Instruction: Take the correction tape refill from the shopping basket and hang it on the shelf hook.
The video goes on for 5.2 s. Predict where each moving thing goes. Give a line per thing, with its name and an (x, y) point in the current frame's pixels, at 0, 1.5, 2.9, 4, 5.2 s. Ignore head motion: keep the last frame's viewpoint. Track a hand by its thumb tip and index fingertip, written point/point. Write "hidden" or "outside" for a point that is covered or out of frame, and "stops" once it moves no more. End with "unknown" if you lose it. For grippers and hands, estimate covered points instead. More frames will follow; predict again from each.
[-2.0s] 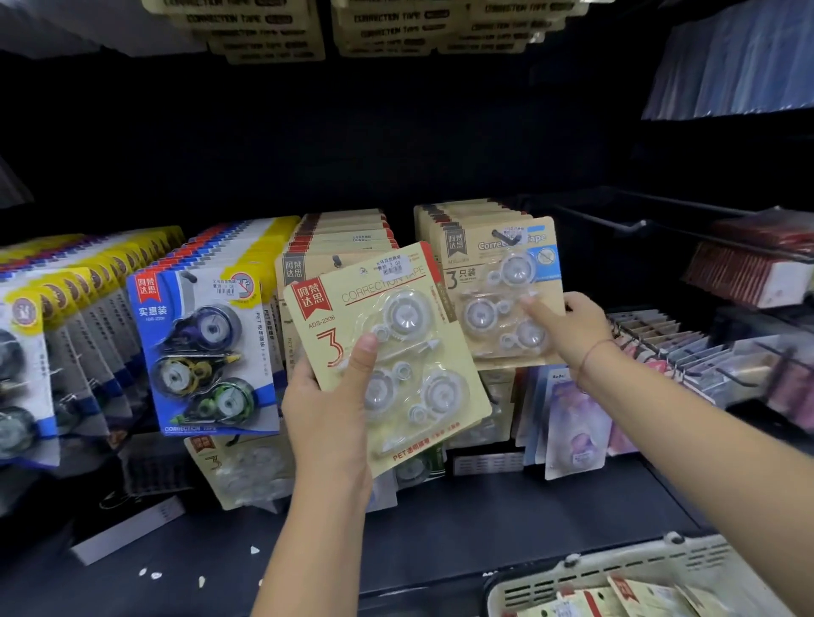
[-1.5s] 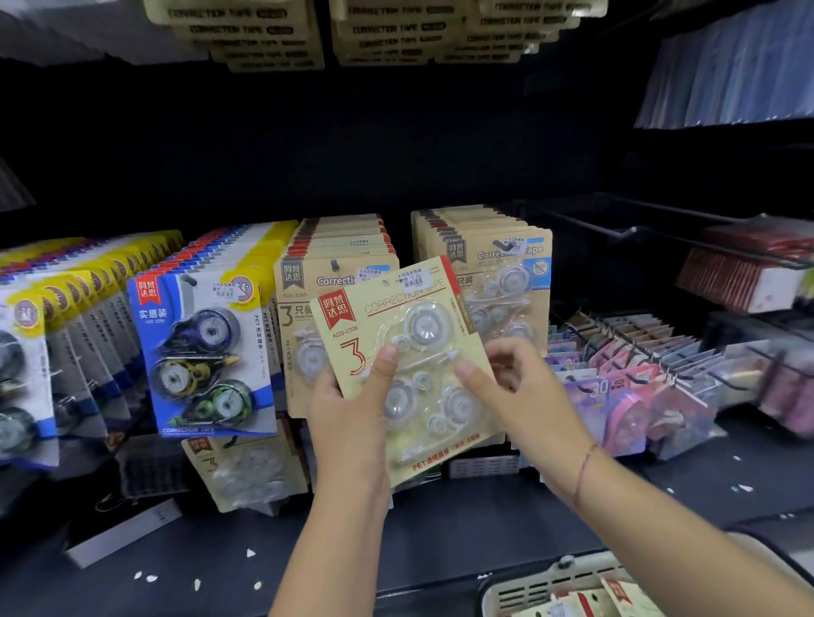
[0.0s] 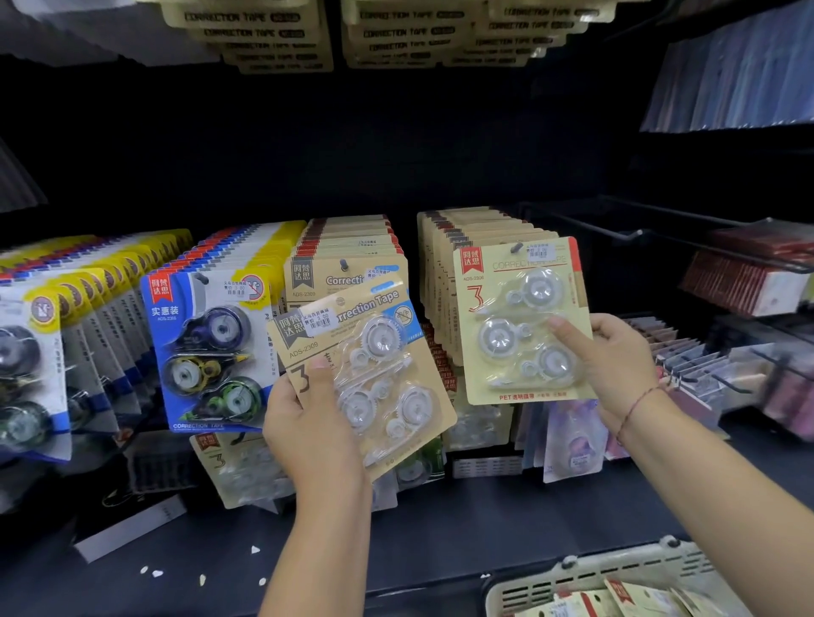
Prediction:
tan and blue correction tape pack: (365, 375) (524, 315) (526, 342) stops
left hand: (310, 357)/(322, 354) (407, 302)/(362, 248) outside/(474, 596) outside/(472, 593) (522, 616)/(478, 586)
right hand: (548, 316)/(558, 323) (544, 292)/(550, 307) outside outside outside/(632, 614)

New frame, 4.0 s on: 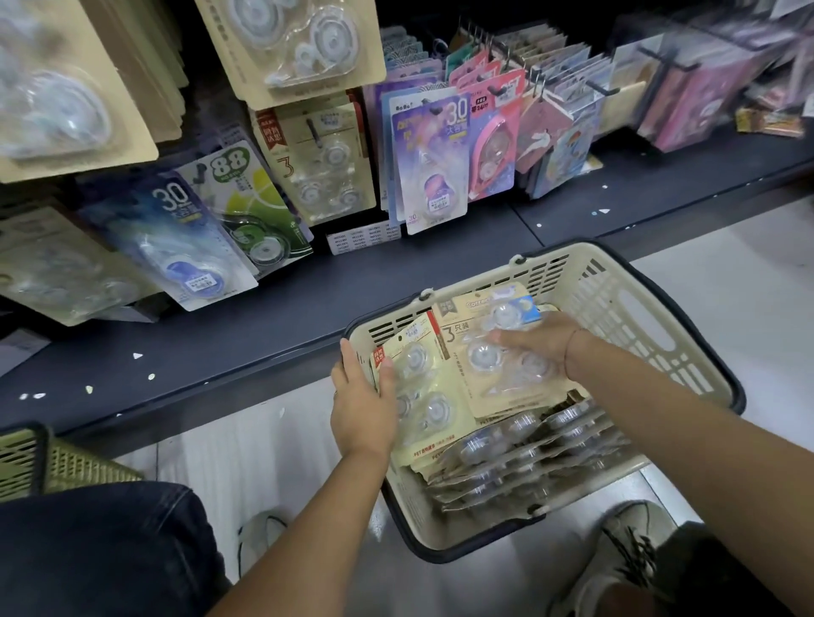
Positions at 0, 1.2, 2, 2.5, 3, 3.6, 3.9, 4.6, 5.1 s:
tan and blue correction tape pack: (502, 350) (432, 367) (319, 312) (269, 296) hidden outside outside hidden hidden
yellow and red correction tape pack: hidden hidden (473, 368) (460, 374) outside outside outside outside outside
yellow and red correction tape pack: hidden hidden (255, 281) (218, 237) hidden hidden hidden outside (291, 29)
yellow and red correction tape pack: hidden hidden (245, 288) (207, 246) hidden hidden hidden outside outside
left hand: (381, 356)/(336, 337) (371, 341)/(342, 331) (325, 318)/(308, 303) (312, 297)/(294, 268) outside outside outside outside outside
right hand: (486, 333)/(507, 336) (435, 360)/(465, 317) (455, 379)/(502, 330) (457, 374)/(488, 354) outside outside outside outside outside

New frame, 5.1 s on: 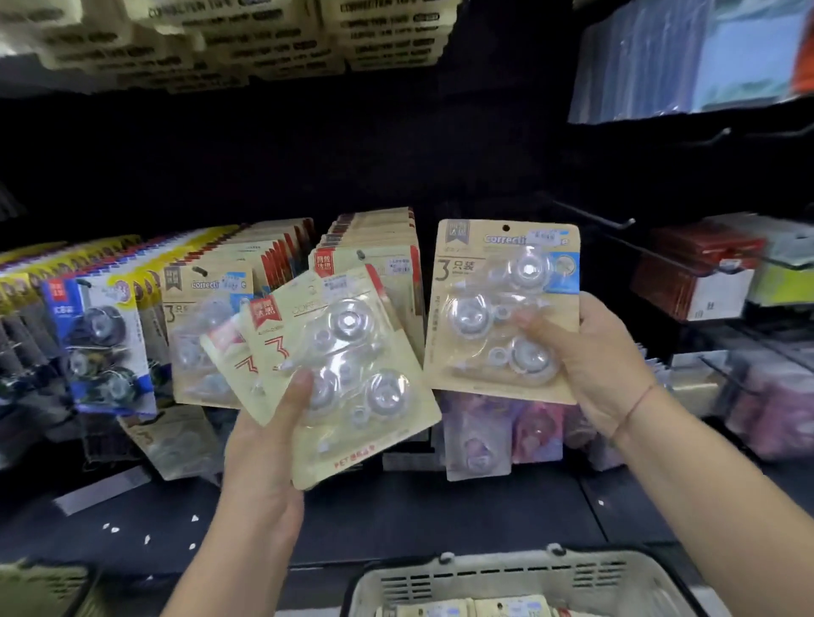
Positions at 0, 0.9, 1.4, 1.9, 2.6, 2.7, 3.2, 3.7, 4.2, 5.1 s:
tan and blue correction tape pack: hidden (435, 242) (439, 220) (439, 220) (439, 220) (439, 220) hidden hidden hidden hidden
yellow and red correction tape pack: (350, 375) (369, 325) (381, 323) (422, 351) (490, 303) (481, 287) (461, 246) (447, 223) (447, 223) hidden
yellow and red correction tape pack: (242, 363) (272, 314) (285, 320) (311, 344) (314, 376) (323, 377) (321, 367) (390, 365) (503, 306) (462, 250)
left hand: (313, 377)/(304, 354) (346, 330)/(326, 309) (363, 337)/(340, 312) (354, 358)/(353, 342) (283, 362)/(287, 355) (292, 365)/(296, 356) (295, 355)/(300, 350) (355, 358)/(359, 344) (402, 266)/(362, 229) (409, 272)/(380, 249)
right hand: (513, 318)/(521, 301) (478, 248)/(482, 260) (476, 249)/(492, 254) (432, 360)/(446, 338) (509, 296)/(510, 297) (498, 285)/(500, 290) (466, 242)/(489, 257) (480, 302)/(476, 313) (511, 287)/(523, 290) (469, 239)/(490, 255)

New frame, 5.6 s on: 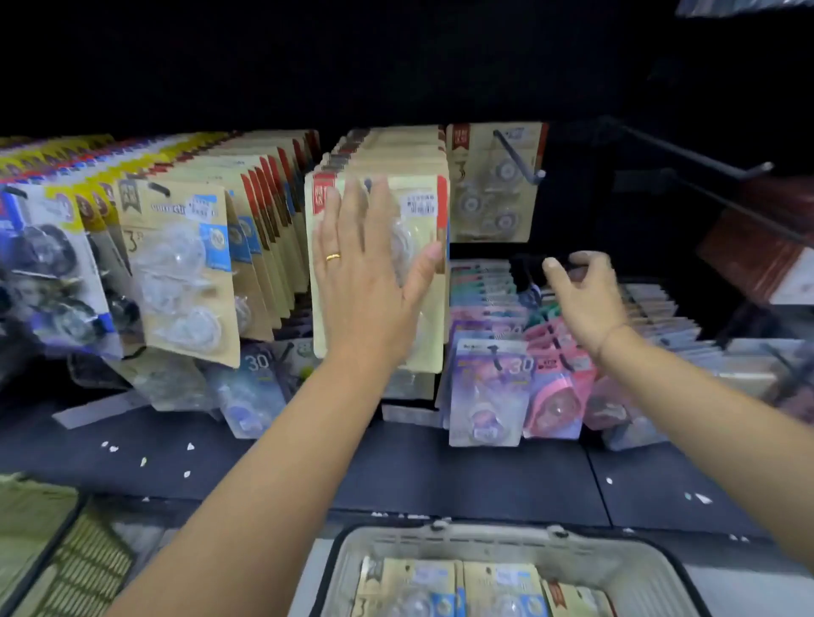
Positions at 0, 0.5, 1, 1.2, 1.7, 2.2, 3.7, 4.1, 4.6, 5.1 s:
yellow and red correction tape pack: hidden outside outside outside outside outside outside (646, 558) (586, 285) (525, 233)
tan and blue correction tape pack: (420, 592) (420, 592) (420, 592) (420, 592) (389, 606) outside (387, 528) (437, 440) (392, 294) (386, 301)
tan and blue correction tape pack: hidden hidden hidden hidden hidden hidden (325, 562) (364, 457) (308, 373) (251, 287)
left hand: (435, 236)/(374, 177) outside outside outside outside outside (396, 608)/(375, 563) (443, 548)/(414, 458) (385, 336)/(353, 290) (357, 332)/(343, 293)
right hand: (549, 256)/(569, 255) outside outside/(538, 606) outside/(532, 598) outside outside outside (646, 553)/(623, 522) (600, 278)/(597, 275) (539, 230)/(546, 249)

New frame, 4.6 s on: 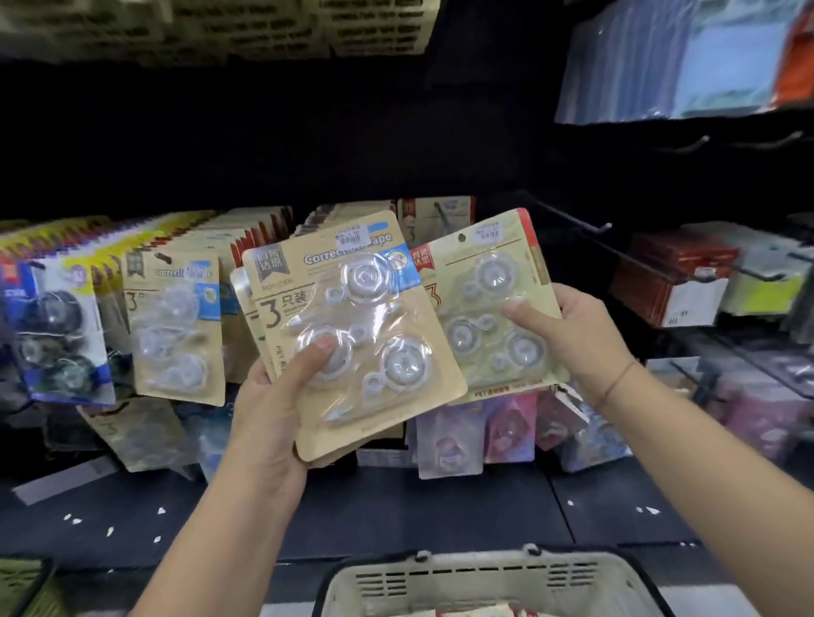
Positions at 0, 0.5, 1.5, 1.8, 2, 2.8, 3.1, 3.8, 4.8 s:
yellow and red correction tape pack: (490, 308) (457, 277) (426, 214) (426, 214) (426, 214) (426, 214) (426, 214) hidden hidden
tan and blue correction tape pack: (356, 333) (339, 335) (374, 353) (418, 327) (454, 307) (466, 302) (461, 308) (445, 248) (427, 214)
tan and blue correction tape pack: (285, 384) (242, 322) (287, 339) (320, 360) (303, 351) (281, 339) (289, 344) (315, 344) (394, 335)
tan and blue correction tape pack: hidden hidden hidden (265, 346) (206, 340) (172, 334) (188, 337) (217, 335) (305, 358)
left hand: (343, 348)/(320, 322) (323, 349)/(313, 326) (369, 372)/(343, 347) (320, 355)/(322, 349) (270, 337)/(266, 333) (245, 326)/(242, 328) (255, 332)/(247, 329) (278, 330)/(274, 332) (310, 349)/(338, 355)
right hand: (503, 303)/(504, 303) (469, 274)/(476, 289) (386, 367)/(421, 345) (428, 338)/(458, 326) (467, 306)/(489, 305) (484, 300)/(498, 305) (480, 305)/(490, 310) (448, 250)/(483, 261) (431, 342)/(441, 348)

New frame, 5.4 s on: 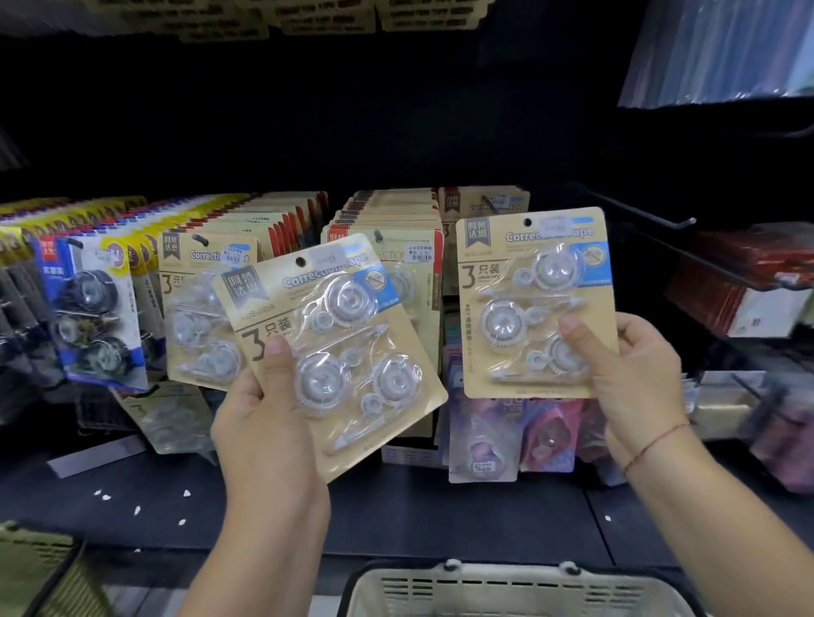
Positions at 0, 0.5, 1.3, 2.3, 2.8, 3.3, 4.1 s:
tan and blue correction tape pack: (537, 303) (526, 301) (490, 221) (490, 221) (490, 221) hidden hidden
tan and blue correction tape pack: (333, 356) (341, 358) (375, 362) (536, 307) (499, 276) (487, 245) hidden
left hand: (274, 334)/(306, 338) (277, 332)/(306, 337) (314, 335)/(345, 331) (421, 242)/(386, 199) (419, 247)/(394, 225) (419, 248)/(394, 220) outside
right hand: (560, 315)/(578, 319) (547, 315)/(566, 319) (504, 268)/(545, 275) (556, 299)/(569, 301) (518, 272)/(529, 286) (500, 256)/(533, 262) outside

